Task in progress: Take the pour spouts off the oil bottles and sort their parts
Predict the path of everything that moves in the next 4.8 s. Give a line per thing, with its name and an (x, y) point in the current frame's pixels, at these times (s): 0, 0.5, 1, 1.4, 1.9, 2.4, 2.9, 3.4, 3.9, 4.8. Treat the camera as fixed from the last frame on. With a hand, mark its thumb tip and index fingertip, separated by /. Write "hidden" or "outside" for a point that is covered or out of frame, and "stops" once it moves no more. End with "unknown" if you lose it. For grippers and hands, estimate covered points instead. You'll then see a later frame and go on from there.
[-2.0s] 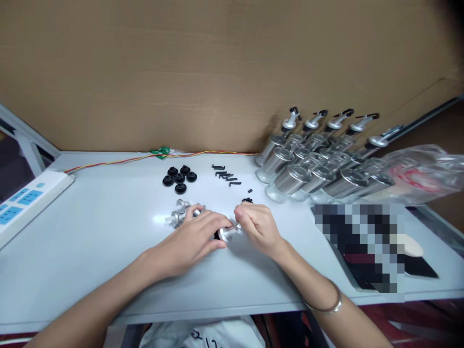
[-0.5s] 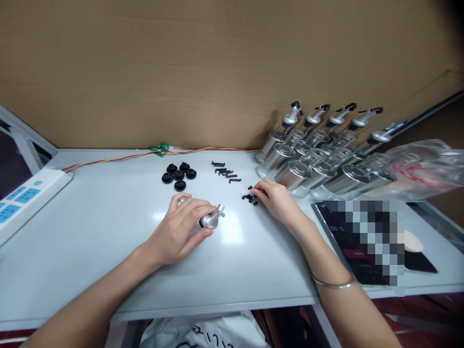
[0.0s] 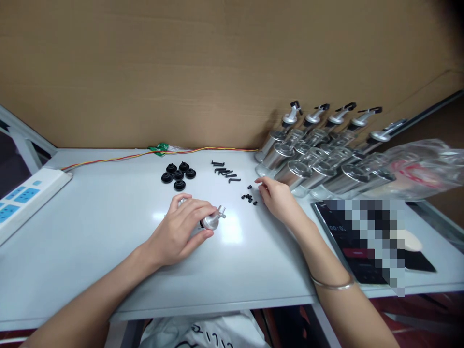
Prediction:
small black cap: (258, 187) (266, 182) (258, 197) (257, 198) (256, 193) (256, 198) hidden hidden hidden hidden
right hand: (261, 186)/(254, 183) (266, 190)/(264, 183) (266, 193)/(261, 186) (263, 200)/(254, 198) (261, 195)/(254, 194) (260, 199)/(256, 199) (262, 189)/(250, 185) (255, 192)/(251, 192) (254, 192)/(247, 195) (249, 195)/(245, 196)

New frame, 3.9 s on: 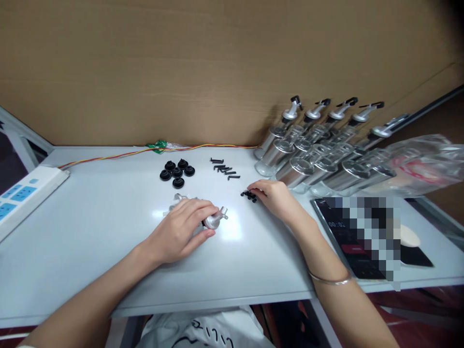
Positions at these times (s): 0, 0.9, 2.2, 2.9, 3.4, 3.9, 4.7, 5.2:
silver pour spout: (214, 220) (214, 220) (214, 220) (214, 219) (216, 218) (229, 196) (223, 197) (225, 206)
black round stopper: (204, 223) (204, 223) (204, 223) (205, 222) (206, 220) (223, 194) (217, 196) (218, 202)
left hand: (210, 228)/(218, 212) (210, 229)/(218, 213) (211, 227)/(219, 214) (211, 227)/(218, 213) (213, 220)/(218, 209) (225, 195)/(218, 199) (217, 191)/(205, 200) (223, 204)/(217, 203)
right hand: (253, 189)/(246, 192) (248, 192)/(245, 193) (251, 202)/(243, 196) (244, 201)/(240, 198) (221, 218)/(221, 216) (229, 189)/(240, 205) (223, 199)/(222, 209) (226, 199)/(226, 218)

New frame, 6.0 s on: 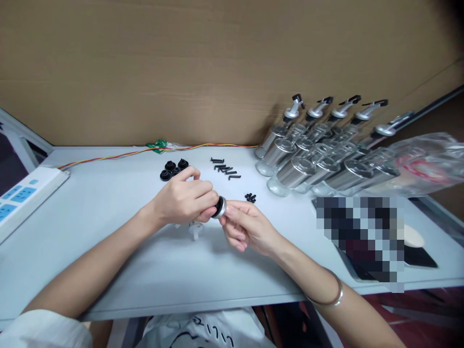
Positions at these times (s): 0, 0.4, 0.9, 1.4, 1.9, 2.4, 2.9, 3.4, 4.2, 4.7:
silver pour spout: (223, 208) (228, 209) (225, 205) (217, 211) (217, 215) (227, 211) (218, 217) (212, 225) (202, 225) (193, 226)
black round stopper: (218, 207) (222, 208) (219, 204) (210, 209) (208, 214) (152, 159) (157, 169) stops
pile of silver spouts: (194, 229) (194, 229) (194, 229) (194, 229) (194, 229) (194, 229) (194, 229) (189, 217) (190, 221) (184, 223)
left hand: (215, 211)/(207, 205) (219, 209)/(209, 207) (215, 191)/(201, 208) (211, 197)/(190, 214) (208, 201)/(185, 219) (158, 162)/(150, 160) (157, 171)/(161, 167) (187, 234)/(204, 183) (186, 245)/(206, 215) (182, 239)/(195, 221)
right hand: (224, 207)/(223, 225) (225, 213)/(224, 220) (227, 212)/(226, 207) (220, 218)/(222, 209) (226, 219)/(218, 211) (238, 209)/(225, 199) (230, 209)/(217, 203) (221, 225)/(213, 225) (214, 236)/(207, 231) (217, 234)/(202, 224)

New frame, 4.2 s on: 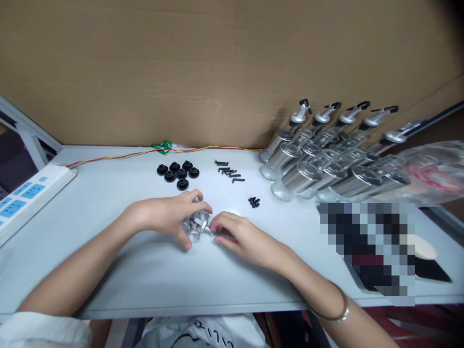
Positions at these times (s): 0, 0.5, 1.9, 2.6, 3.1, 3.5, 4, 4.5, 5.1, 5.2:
oil bottle with pour spout: (288, 132) (288, 132) (288, 132) (283, 132) (291, 146) (300, 161) (314, 184) (317, 173) (322, 176) (322, 176)
pile of silver spouts: (194, 223) (187, 225) (179, 234) stops
left hand: (189, 247)/(209, 217) (185, 241)/(199, 223) (187, 242)/(194, 230) (191, 237)/(196, 222) (193, 234)/(198, 221) (193, 239)/(198, 220) (191, 240)/(197, 219) (190, 237)/(196, 217) (189, 232)/(196, 215) (189, 232)/(195, 215)
right hand: (217, 239)/(210, 233) (220, 237)/(206, 227) (298, 116)/(320, 91) (287, 126)/(292, 106) unknown

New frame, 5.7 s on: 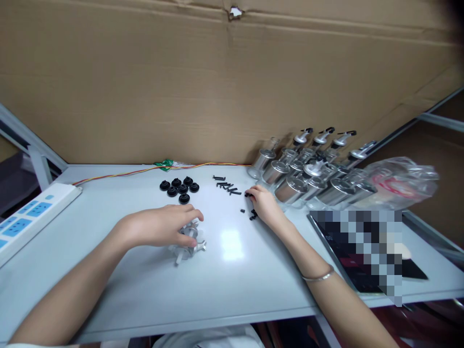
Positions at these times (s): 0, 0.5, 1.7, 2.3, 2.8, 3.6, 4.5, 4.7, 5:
left hand: (195, 242)/(199, 227) (199, 241)/(202, 228) (233, 214)/(235, 217) (230, 214)/(234, 220) (232, 222)/(239, 221) (224, 234)/(238, 220) stops
right hand: (253, 197)/(244, 195) (252, 204)/(245, 206) (248, 215)/(244, 217) (253, 212)/(244, 214) (246, 215)/(242, 216) (256, 216)/(252, 218) (261, 220)/(257, 221) (260, 215)/(254, 214) (258, 210)/(255, 211)

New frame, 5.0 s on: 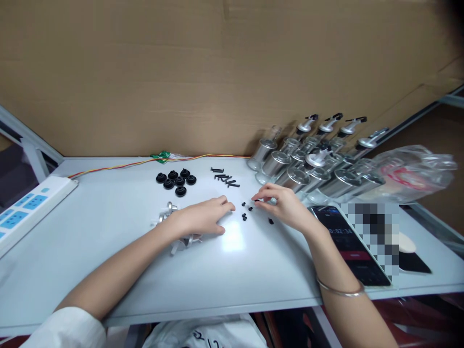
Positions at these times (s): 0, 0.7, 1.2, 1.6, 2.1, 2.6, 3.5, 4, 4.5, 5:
oil bottle with pour spout: (309, 179) (309, 179) (309, 179) (309, 179) (309, 179) (309, 179) (309, 179) (309, 179) (313, 173) (222, 216)
small black cap: (271, 221) (271, 221) (271, 221) (266, 212) (257, 206) (246, 210) hidden hidden hidden hidden
left hand: (221, 228)/(235, 214) (222, 228)/(236, 213) (222, 227)/(234, 214) (221, 226)/(232, 214) (221, 225)/(234, 213) (221, 225)/(233, 214) (239, 208)/(243, 212) (234, 216)/(237, 212) (198, 179)/(199, 170) (187, 165)/(201, 157)
right hand: (255, 203)/(253, 204) (254, 214)/(253, 212) (265, 212)/(275, 215) (271, 215)/(267, 216) (258, 208)/(257, 209) (248, 211)/(241, 214) (256, 209)/(255, 209) (313, 162)/(346, 149) (324, 155)/(337, 137) (230, 217)/(235, 174)

